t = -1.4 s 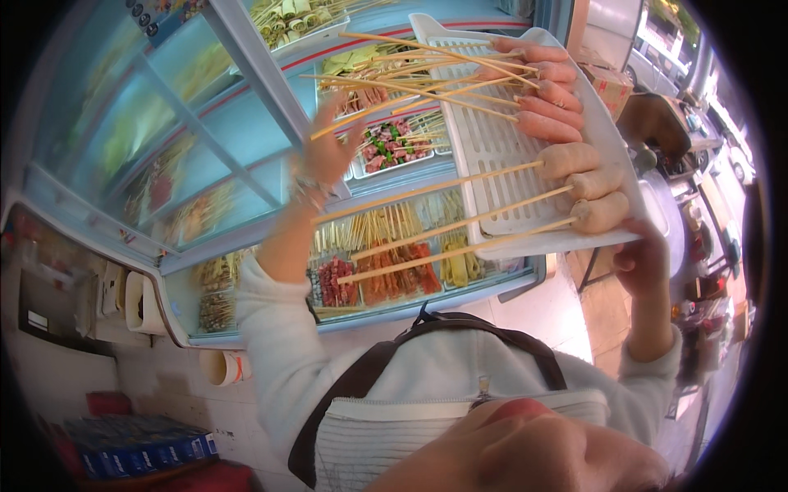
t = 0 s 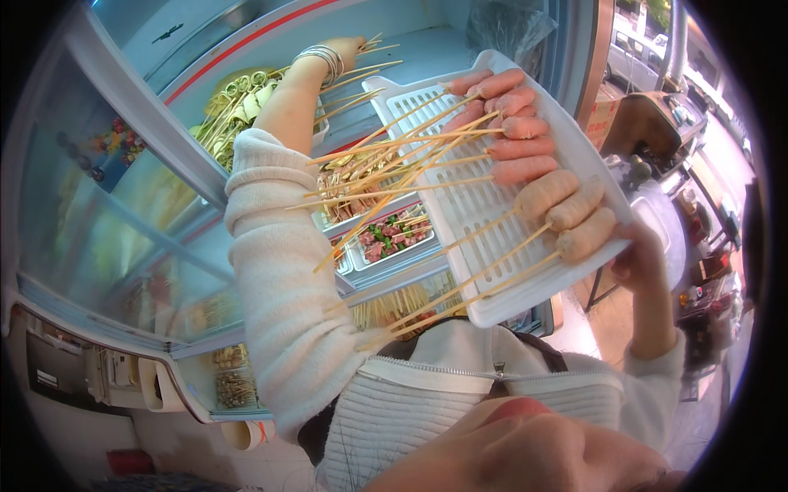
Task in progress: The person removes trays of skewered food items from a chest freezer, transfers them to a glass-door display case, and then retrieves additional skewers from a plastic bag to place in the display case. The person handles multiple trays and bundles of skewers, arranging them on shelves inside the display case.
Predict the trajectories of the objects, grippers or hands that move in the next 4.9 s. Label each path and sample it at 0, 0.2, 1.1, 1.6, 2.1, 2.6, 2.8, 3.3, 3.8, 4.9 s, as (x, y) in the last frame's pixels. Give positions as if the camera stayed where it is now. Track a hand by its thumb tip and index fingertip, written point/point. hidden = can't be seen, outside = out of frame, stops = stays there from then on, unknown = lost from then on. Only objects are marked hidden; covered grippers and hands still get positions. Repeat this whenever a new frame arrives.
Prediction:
white slotted plastic tray: (499, 191) (506, 167) (478, 81) (451, 57) (430, 76) hidden hidden hidden hidden hidden
bunch of pink sausage skewers: (505, 123) (507, 106) (462, 45) (443, 34) (420, 57) hidden hidden hidden hidden hidden
three pale sausage skewers: (569, 209) (580, 181) (506, 78) (485, 57) (458, 73) hidden hidden hidden hidden hidden
left hand: (348, 58)/(364, 45) (347, 55)/(365, 44) (357, 59)/(358, 47) (356, 61)/(362, 48) (302, 72)/(300, 45) (320, 432)/(317, 415) (306, 487)/(300, 478) outside outside (121, 385)/(123, 385)
right hand: (627, 226)/(612, 221) (632, 188)/(621, 194) (469, 137)/(486, 124) (435, 100)/(447, 90) (441, 200)/(435, 175) (370, 380)/(369, 378) (315, 424)/(312, 422) (203, 439)/(204, 436) (175, 468)/(176, 466) (132, 384)/(131, 384)

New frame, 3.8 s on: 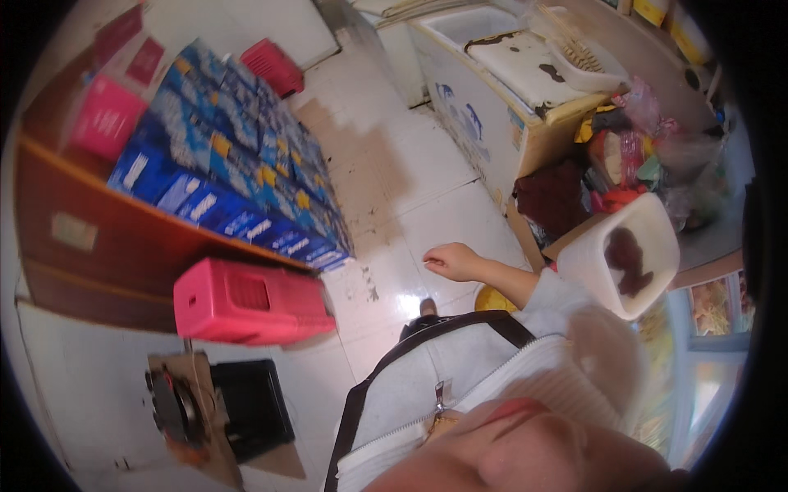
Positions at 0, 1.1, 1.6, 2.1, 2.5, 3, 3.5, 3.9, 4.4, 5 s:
chipped white freezer lid: (532, 70) (526, 79) (517, 52) (520, 54) (514, 50) stops
large bundle of pale sausage skewers: hidden hidden hidden hidden hidden hidden hidden (496, 94) (496, 87) (491, 75)
left hand: (352, 390)/(355, 395) (475, 69)/(481, 75) (477, 36)/(490, 44) (476, 41)/(487, 49) (476, 39)/(487, 47) stops
right hand: (430, 265)/(428, 259) (517, 113)/(516, 111) (502, 92)/(509, 91) (483, 92)/(486, 96) (484, 84)/(486, 87) (487, 86)/(487, 89) (486, 87)/(486, 89) (500, 91)/(498, 92) (500, 80)/(498, 79) (477, 87)/(473, 86)

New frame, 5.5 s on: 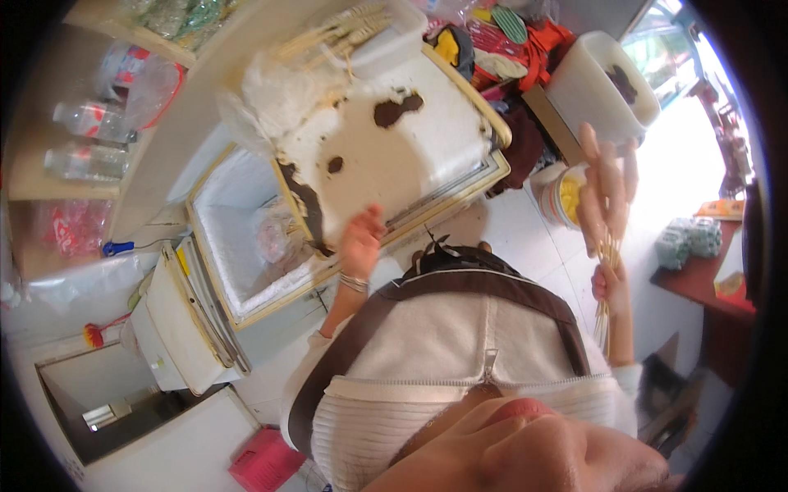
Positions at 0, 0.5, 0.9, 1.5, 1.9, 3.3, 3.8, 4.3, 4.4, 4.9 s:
chipped white freezer lid: (382, 145) (395, 136) (395, 136) (395, 136) (395, 136) hidden hidden hidden hidden hidden
large bundle of pale sausage skewers: (607, 191) (621, 151) (620, 144) (653, 171) (663, 155) (717, 207) (740, 171) hidden hidden hidden
bunch of spiral gluten skewers: (357, 27) (370, 28) (365, 37) (337, 41) (335, 41) (699, 114) (715, 100) (710, 86) (710, 82) hidden
left hand: (343, 216)/(348, 199) (372, 44)/(331, 21) (342, 72)/(320, 51) (288, 49)/(282, 40) (269, 79)/(261, 85) (667, 146)/(668, 138) (686, 110)/(689, 110) (688, 93)/(689, 94) (688, 86)/(689, 87) (691, 80)/(692, 82)
right hand: (605, 256)/(601, 251) (607, 229)/(603, 225) (605, 222)/(602, 215) (638, 239)/(637, 226) (654, 224)/(651, 214) (709, 225)/(707, 221) (729, 181)/(728, 180) (728, 145)/(727, 144) (728, 138)/(727, 137) (730, 136)/(729, 135)

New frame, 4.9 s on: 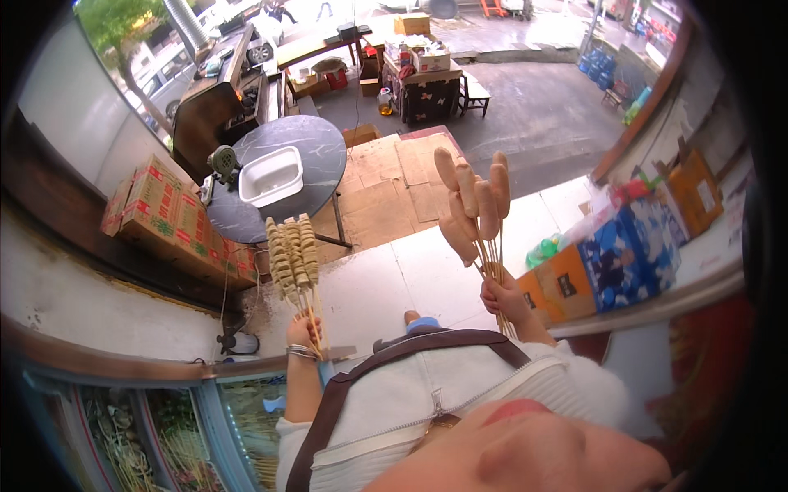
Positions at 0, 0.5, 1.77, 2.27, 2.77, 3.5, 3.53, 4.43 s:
large bundle of pale sausage skewers: (473, 200) (433, 119) (333, 118) (189, 234) (145, 336) (92, 425) (88, 437) (75, 451)
bunch of spiral gluten skewers: (292, 252) (263, 147) (276, 153) stops
left hand: (307, 319)/(309, 311) (282, 196)/(283, 198) (225, 292)/(216, 295) unknown
right hand: (484, 278)/(479, 273) (449, 179)/(443, 176) (406, 156)/(394, 154) (318, 269)/(287, 265) (268, 370)/(240, 361) (181, 428)/(165, 427) (166, 436)/(155, 435) (131, 446)/(125, 454)

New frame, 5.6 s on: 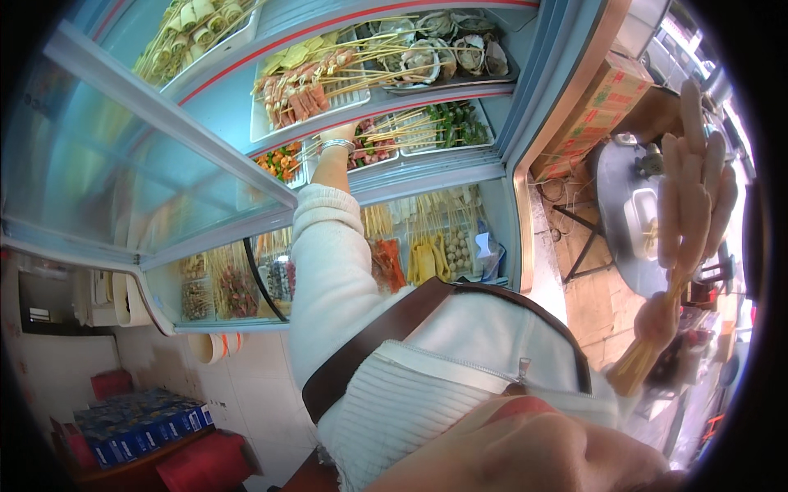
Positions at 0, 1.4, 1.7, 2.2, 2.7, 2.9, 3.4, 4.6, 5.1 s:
large bundle of pale sausage skewers: (693, 184) (702, 174) (693, 173) (683, 153) (675, 147) (673, 149) (669, 148) (672, 159) (640, 114)
left hand: (363, 113)/(348, 108) outside outside outside outside outside outside outside outside
right hand: (669, 305)/(668, 277) (692, 224)/(691, 194) (675, 246)/(676, 216) (655, 258)/(660, 231) (652, 252)/(658, 224) (650, 253)/(656, 223) (647, 245)/(650, 220) (633, 262)/(646, 236) (646, 252)/(641, 208)

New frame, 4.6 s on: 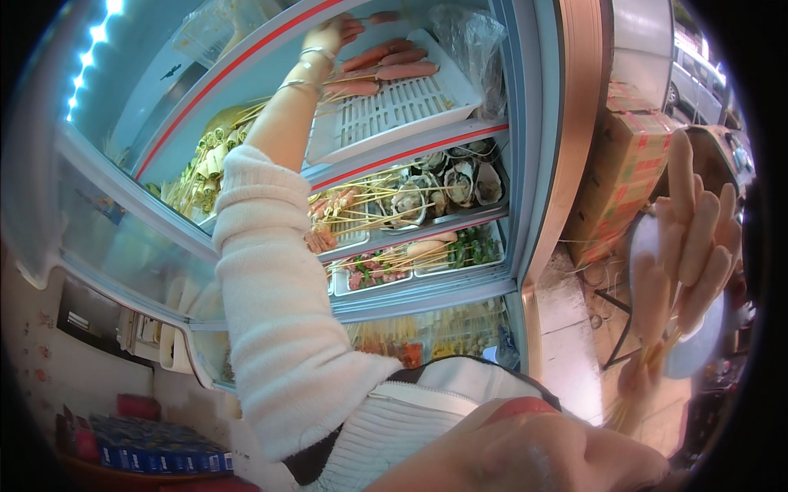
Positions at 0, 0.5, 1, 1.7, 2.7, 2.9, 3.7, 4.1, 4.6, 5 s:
three pale sausage skewers: (430, 246) (430, 246) (430, 246) (430, 246) (430, 246) (430, 246) (441, 233) (440, 251) (439, 290) (374, 71)
large bundle of pale sausage skewers: (687, 240) (629, 223) (161, 301) (326, 98) hidden hidden hidden hidden (341, 134) (341, 134)
single pink sausage skewer: (382, 18) (273, 79) hidden hidden hidden hidden hidden hidden hidden hidden
left hand: (341, 16)/(351, 17) (258, 60)/(263, 69) (269, 202)/(288, 190) (204, 113)/(204, 98) (258, 125)/(251, 114) (265, 239)/(251, 222) (372, 236)/(371, 229) (368, 232)/(367, 230) (353, 275)/(343, 276) (288, 115)/(254, 124)
right hand: (633, 366)/(652, 336) (618, 378)/(620, 331) (399, 225)/(372, 236) (307, 65)/(324, 68) (384, 98)/(383, 65) (412, 212)/(403, 207) (482, 355)/(484, 353) (477, 367)/(478, 363) (447, 332)/(448, 300) (387, 79)/(357, 41)

